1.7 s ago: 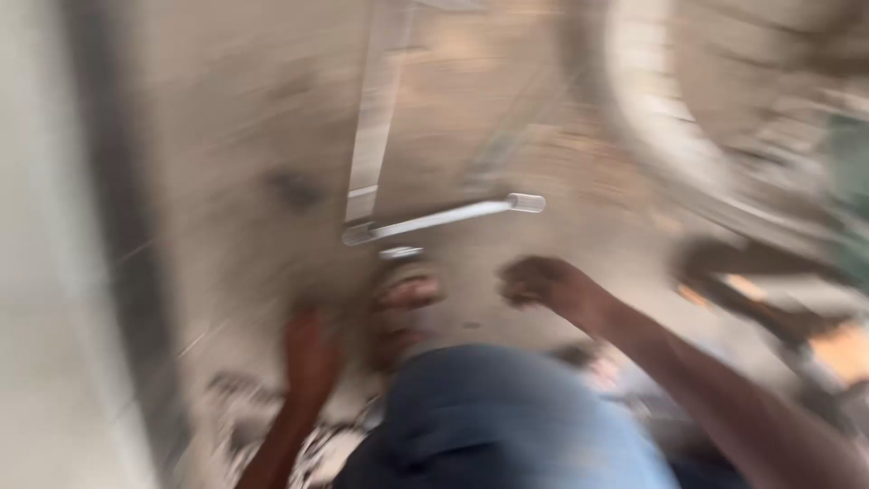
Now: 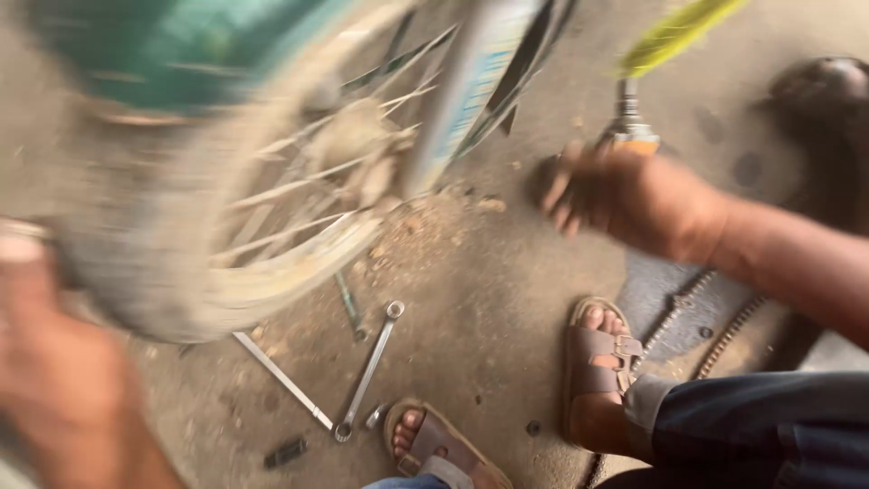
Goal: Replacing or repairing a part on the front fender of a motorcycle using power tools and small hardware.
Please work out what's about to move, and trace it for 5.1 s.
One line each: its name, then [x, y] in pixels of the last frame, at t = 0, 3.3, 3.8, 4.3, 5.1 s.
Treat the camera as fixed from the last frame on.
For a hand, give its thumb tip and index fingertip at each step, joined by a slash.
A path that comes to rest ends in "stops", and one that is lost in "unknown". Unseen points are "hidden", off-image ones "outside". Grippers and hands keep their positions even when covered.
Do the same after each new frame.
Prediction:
motorcycle front wheel with fork and green fender: [306, 143] [379, 174] [440, 175] [425, 183] [362, 146]
left hand: [80, 332]/[62, 304] [346, 28]/[408, 102] [442, 88]/[399, 6] [408, 83]/outside [477, 335]/[455, 301]

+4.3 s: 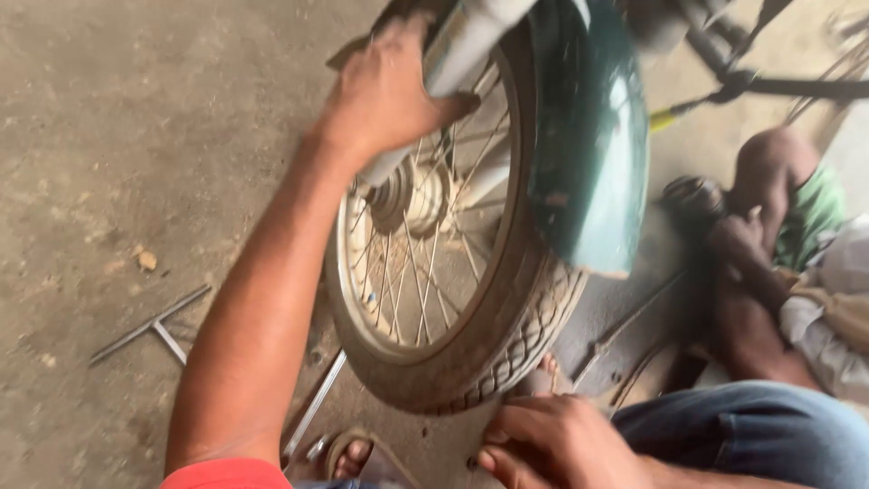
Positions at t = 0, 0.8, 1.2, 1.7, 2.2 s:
motorcycle front wheel with fork and green fender: [468, 197] [634, 131] stops
small metal bolt: hidden [643, 286] [666, 262] [664, 228] [618, 196]
left hand: [466, 102]/[421, 11] [652, 323]/[626, 291] [693, 312]/[651, 279] [662, 230]/[643, 235] [591, 211]/[638, 205]
right hand: [497, 460]/[508, 450] [644, 286]/[594, 259] [655, 279]/[609, 245] [651, 260]/[689, 190] [609, 332]/[617, 269]

